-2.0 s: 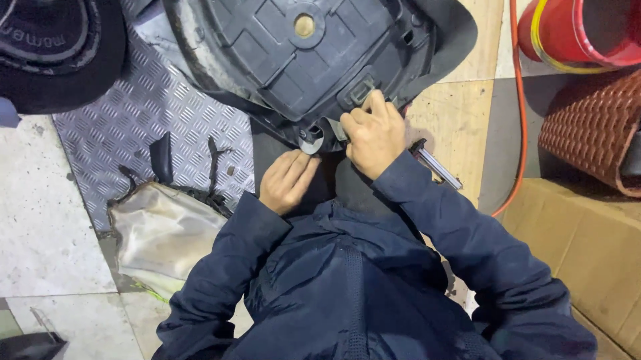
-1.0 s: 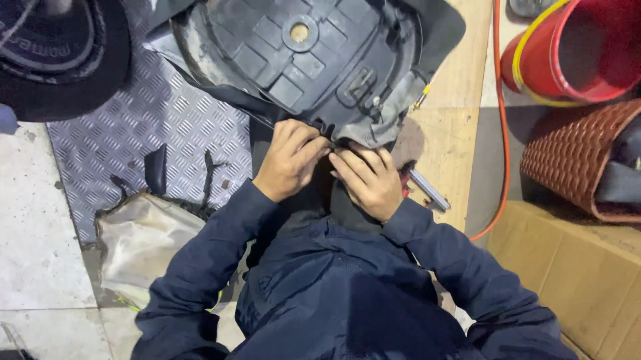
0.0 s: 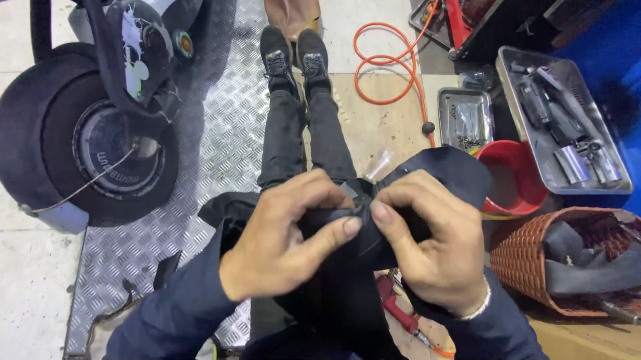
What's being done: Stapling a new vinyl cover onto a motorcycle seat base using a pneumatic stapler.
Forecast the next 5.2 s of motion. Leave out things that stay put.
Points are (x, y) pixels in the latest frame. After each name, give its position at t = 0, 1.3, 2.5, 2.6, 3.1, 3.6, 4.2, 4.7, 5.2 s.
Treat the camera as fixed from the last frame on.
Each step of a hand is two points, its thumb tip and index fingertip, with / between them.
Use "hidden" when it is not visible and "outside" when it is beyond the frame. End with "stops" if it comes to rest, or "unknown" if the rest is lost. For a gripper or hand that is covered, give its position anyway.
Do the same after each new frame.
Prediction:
motorcycle seat with black vinyl cover: (351, 220) (320, 228) (320, 226) (320, 228) (293, 161) (290, 168) (289, 169) (281, 174) (288, 176)
red pneumatic stapler: (397, 305) (397, 305) (397, 305) (397, 305) (397, 305) (413, 303) (409, 298) (393, 241) (372, 217)
left hand: (352, 226)/(346, 214) (332, 255)/(327, 226) (328, 265)/(319, 242) (329, 246)/(316, 227) (336, 220)/(335, 219) (342, 220)/(345, 220) (342, 218)/(345, 217) (338, 216)/(341, 215) (341, 219)/(343, 220)
right hand: (379, 212)/(379, 210) (337, 236)/(336, 226) (342, 259)/(338, 245) (345, 240)/(332, 229) (348, 221)/(338, 215) (403, 338)/(412, 318) (397, 317)/(405, 295) (382, 259)/(387, 250) (368, 238)/(378, 242)

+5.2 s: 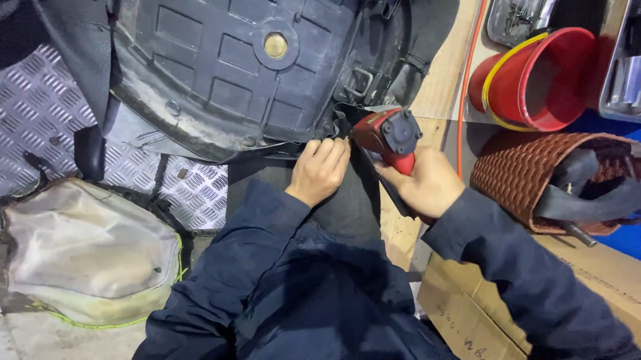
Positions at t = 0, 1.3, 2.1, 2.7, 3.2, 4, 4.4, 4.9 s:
motorcycle seat with black vinyl cover: (268, 55) (263, 50) (430, 166) outside outside outside (394, 354) outside
red pneumatic stapler: (389, 142) (395, 179) (404, 234) stops
left hand: (349, 143)/(348, 141) (350, 141)/(347, 140) (373, 227)/(325, 226) outside outside/(457, 359) outside outside outside/(426, 336)
right hand: (377, 170)/(390, 177) (397, 191)/(407, 179) (483, 183)/outside unknown

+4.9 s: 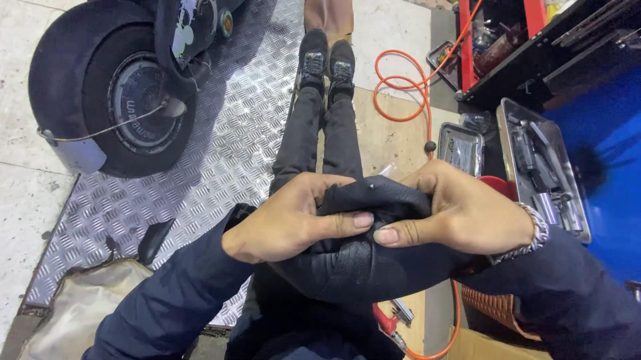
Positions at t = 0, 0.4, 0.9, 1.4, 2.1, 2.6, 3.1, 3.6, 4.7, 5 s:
motorcycle seat with black vinyl cover: (369, 245) (358, 245) (357, 252) (346, 248) (352, 233) (352, 246) (351, 250) (344, 269) (334, 137) (327, 149)
left hand: (363, 226)/(375, 220) (353, 224)/(374, 203) (354, 244)/(366, 240) (342, 230)/(350, 222) (343, 258)/(348, 226) (338, 263)/(337, 246) (351, 274)/(336, 237) (336, 305)/(334, 282) (353, 202)/(358, 203) (347, 212)/(351, 214)
right hand: (385, 240)/(393, 245) (379, 236)/(378, 233) (370, 262)/(367, 252) (362, 242)/(351, 239) (361, 215)/(357, 216) (359, 260)/(355, 232) (359, 259)/(358, 235) (355, 322)/(343, 279) (363, 198)/(361, 202) (358, 210)/(351, 213)

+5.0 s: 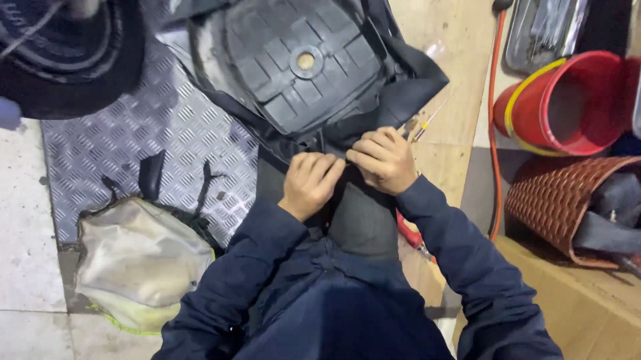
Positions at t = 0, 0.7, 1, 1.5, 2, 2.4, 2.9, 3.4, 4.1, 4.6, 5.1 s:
motorcycle seat with black vinyl cover: (302, 68) (289, 75) (286, 79) (287, 83) (286, 80) (291, 82) (299, 84) (332, 94) (335, 102) (320, 100) (312, 96)
red pneumatic stapler: (411, 233) (407, 223) (425, 205) (386, 168) (370, 154) (445, 206) (401, 218) (409, 242) stops
left hand: (338, 162)/(345, 160) (336, 158)/(344, 155) (335, 161)/(342, 158) (337, 165)/(344, 163) (331, 163)/(337, 171) (337, 164)/(341, 163) (334, 171)/(325, 179) (325, 197)/(307, 166) (344, 185)/(334, 191) (326, 164)/(307, 159) (315, 160)/(306, 157)
right hand: (354, 156)/(348, 156) (390, 235)/(409, 226) (411, 223)/(433, 225) (371, 196)/(394, 199) (367, 187)/(391, 191) (441, 227)/(453, 213) (393, 220)/(427, 200) (374, 215)/(379, 180) (348, 216)/(359, 186) (331, 173)/(348, 177) (325, 166)/(334, 164)

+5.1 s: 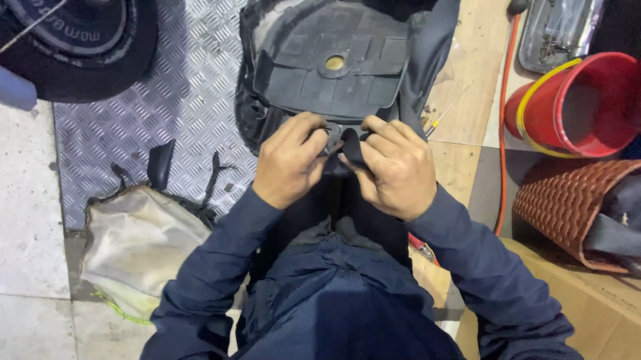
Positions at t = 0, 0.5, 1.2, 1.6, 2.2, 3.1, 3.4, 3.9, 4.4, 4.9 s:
motorcycle seat with black vinyl cover: (339, 75) (328, 64) (313, 70) (323, 85) (344, 152) (349, 94) (342, 78) (343, 221) (329, 214) (311, 206)
left hand: (335, 144)/(325, 140) (321, 165)/(315, 158) (321, 165)/(317, 161) (311, 184)/(306, 176) (297, 205)/(278, 198) (288, 189)/(283, 167) (291, 143)/(304, 143) (314, 212)/(320, 202) (264, 169)/(262, 174) (226, 179)/(222, 151)
right hand: (346, 152)/(355, 150) (332, 147)/(337, 150) (368, 208)/(352, 138) (365, 166)/(358, 152) (317, 194)/(319, 193) (337, 155)/(337, 164) (320, 171)/(332, 150) (367, 234)/(370, 230) (318, 190)/(328, 200) (293, 174)/(305, 177)

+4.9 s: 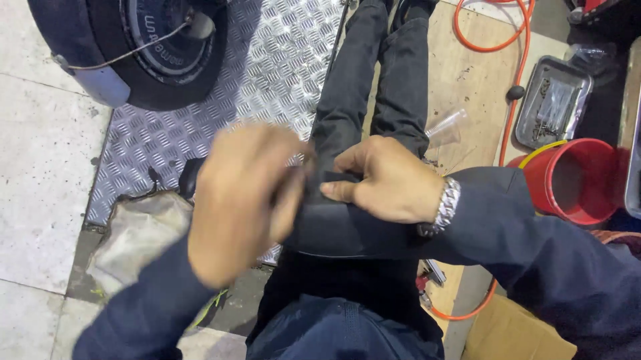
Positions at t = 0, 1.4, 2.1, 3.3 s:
motorcycle seat with black vinyl cover: (356, 215) (358, 210) (367, 204) (384, 221)
left hand: (299, 178)/(309, 152) (340, 220)/(320, 193) (335, 228)/(312, 211) (352, 230)/(335, 179)
right hand: (334, 192)/(343, 196) (371, 210)/(359, 194) (427, 206)/(420, 192) (426, 216)/(422, 205)

